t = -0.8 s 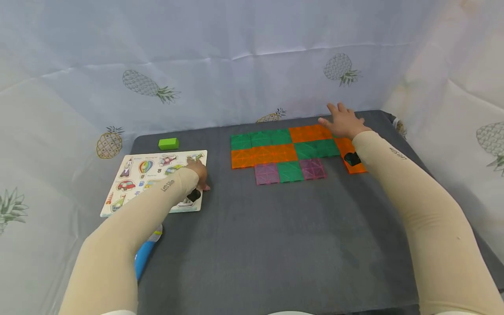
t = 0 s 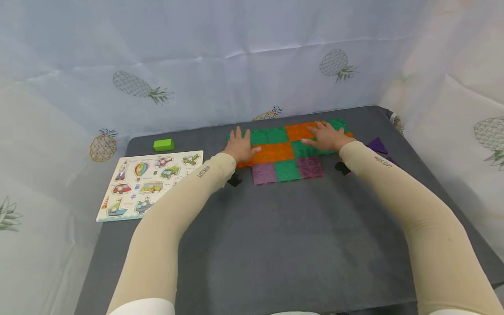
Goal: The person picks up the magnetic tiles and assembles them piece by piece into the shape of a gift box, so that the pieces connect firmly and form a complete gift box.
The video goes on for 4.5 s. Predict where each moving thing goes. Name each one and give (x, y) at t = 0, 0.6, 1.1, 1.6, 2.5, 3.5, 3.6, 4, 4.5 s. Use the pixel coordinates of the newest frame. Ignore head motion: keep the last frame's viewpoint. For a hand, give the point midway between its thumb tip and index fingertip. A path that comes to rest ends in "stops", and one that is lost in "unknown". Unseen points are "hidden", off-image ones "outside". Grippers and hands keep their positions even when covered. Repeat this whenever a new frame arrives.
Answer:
purple square magnetic tile: (264, 174) (264, 174) (264, 174) (267, 175) (259, 164) (282, 194) (281, 195) (272, 205) (266, 218)
purple square magnetic tile: (310, 168) (310, 168) (310, 168) (301, 168) (310, 170) (308, 171) (310, 173) (298, 197) (281, 215)
orange square magnetic tile: (244, 163) (244, 163) (244, 163) (244, 163) (232, 154) stops
left hand: (253, 138) (264, 158) (270, 177) (267, 177) (270, 168) (283, 193) (282, 195) (280, 211) (275, 220)
right hand: (305, 134) (301, 160) (307, 167) (305, 174) (310, 168) (308, 169) (310, 174) (298, 201) (280, 215)

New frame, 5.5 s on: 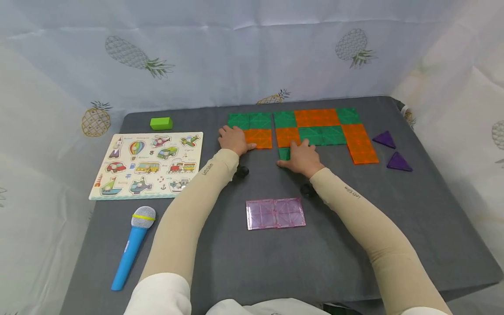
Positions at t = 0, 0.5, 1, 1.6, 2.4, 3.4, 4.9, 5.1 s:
green square magnetic tile: (285, 155) (294, 169) (292, 170) (293, 169) (284, 191) stops
orange square magnetic tile: (246, 137) (243, 140) (247, 138) (250, 139) (258, 184) (255, 190) stops
orange square magnetic tile: (261, 139) (261, 139) (261, 139) (261, 139) (261, 139) (273, 137) (250, 162) (255, 166)
orange square magnetic tile: (364, 153) (364, 153) (364, 153) (364, 153) (364, 153) (361, 151) (295, 159) (284, 162)
left hand: (245, 137) (239, 140) (248, 146) (246, 135) (273, 198) (266, 144) (251, 165) (257, 169)
right hand: (286, 152) (290, 164) (290, 166) (289, 166) (279, 193) (364, 148) (296, 159) (287, 163)

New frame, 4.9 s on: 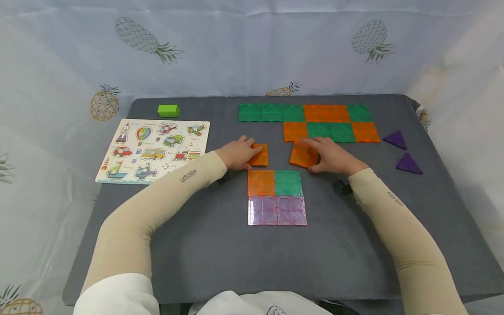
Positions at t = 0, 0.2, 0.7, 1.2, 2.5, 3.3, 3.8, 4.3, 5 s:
green square magnetic tile: (288, 183) (288, 183) (288, 183) (288, 183) (288, 183) (288, 183) (288, 168) stops
orange square magnetic tile: (261, 183) (261, 183) (261, 183) (261, 183) (261, 183) (261, 183) (261, 167) stops
orange square magnetic tile: (259, 156) (264, 160) (265, 163) (263, 162) (263, 162) (263, 162) (261, 144) stops
orange square magnetic tile: (303, 155) (292, 157) (285, 163) (287, 161) (287, 161) (287, 161) (286, 145) stops
orange square magnetic tile: (295, 131) (295, 131) (295, 131) (295, 131) (246, 156) (235, 177) (236, 161) stops
green square magnetic tile: (318, 130) (318, 130) (318, 130) (318, 130) (320, 153) (312, 183) (309, 167) (313, 168) (313, 168)
left hand: (259, 159) (264, 162) (268, 169) (285, 147) (246, 155) (248, 202) (247, 176) (245, 150) (251, 116)
right hand: (304, 155) (295, 158) (283, 168) (308, 137) (326, 158) (309, 197) (307, 178) (343, 136) (345, 138)

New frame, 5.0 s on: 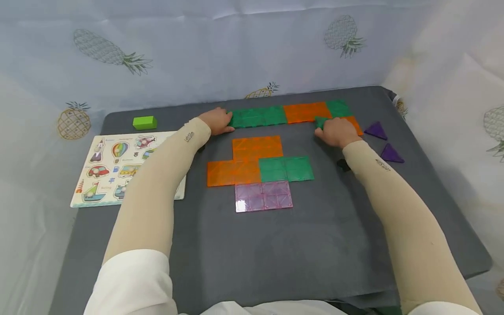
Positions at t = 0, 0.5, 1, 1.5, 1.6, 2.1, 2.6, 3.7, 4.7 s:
green square magnetic tile: (236, 119) (224, 136) (218, 207) (225, 203) (217, 195) stops
green square magnetic tile: (320, 123) (331, 143) (301, 203) (295, 191) stops
green square magnetic tile: (254, 117) (254, 117) (254, 117) (254, 117) (254, 117) (257, 118) (251, 120) (259, 227) (253, 222)
orange square magnetic tile: (353, 124) (353, 124) (353, 124) (353, 124) (353, 124) (341, 124) (338, 127) (277, 224) (273, 220)
left hand: (231, 120) (225, 135) (220, 215) (231, 195) (237, 177) (256, 121) (255, 119) (257, 228) (251, 225)
right hand: (327, 134) (337, 147) (308, 212) (302, 189) (310, 170) (338, 125) (339, 126) (275, 228) (273, 224)

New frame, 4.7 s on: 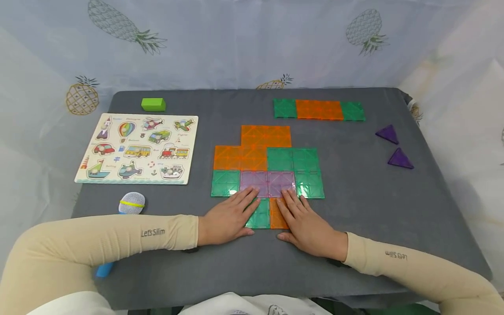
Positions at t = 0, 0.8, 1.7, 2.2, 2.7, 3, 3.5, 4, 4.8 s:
orange square magnetic tile: (279, 136) (279, 136) (268, 128) (271, 137) (283, 140) stops
orange square magnetic tile: (227, 157) (227, 157) (237, 152) (240, 148) stops
green square magnetic tile: (306, 159) (306, 159) (306, 159) (306, 159) (306, 159) (307, 158) (309, 153) (302, 152) (299, 151)
green square magnetic tile: (225, 183) (227, 185) (235, 175) (239, 176) (239, 176) (240, 180) stops
green square magnetic tile: (310, 185) (310, 185) (310, 185) (310, 185) (310, 185) (312, 188) (313, 181) (305, 179) (305, 173)
left hand: (257, 218) (224, 158) (239, 164) (244, 166) (238, 161) (245, 161) (246, 161) (247, 161) (242, 153)
right hand: (278, 219) (265, 147) (258, 127) (261, 146) (310, 154) (306, 158) (313, 144) (304, 143) (268, 232)

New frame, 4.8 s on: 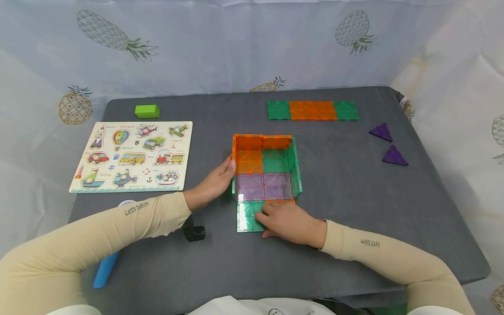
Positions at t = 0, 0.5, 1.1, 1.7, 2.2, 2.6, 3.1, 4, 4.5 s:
green square magnetic tile: (250, 217) (250, 216) (249, 198) stops
orange square magnetic tile: (280, 203) (274, 201) (267, 198) (271, 196) (277, 197) stops
green square magnetic tile: (279, 110) (279, 110) (279, 110) (279, 110) (279, 110) (279, 110) (276, 110) (260, 102) (243, 143)
right hand: (264, 234) (265, 229) (259, 193) (263, 191) (264, 195) (297, 119) (279, 108) (261, 102) (239, 141)

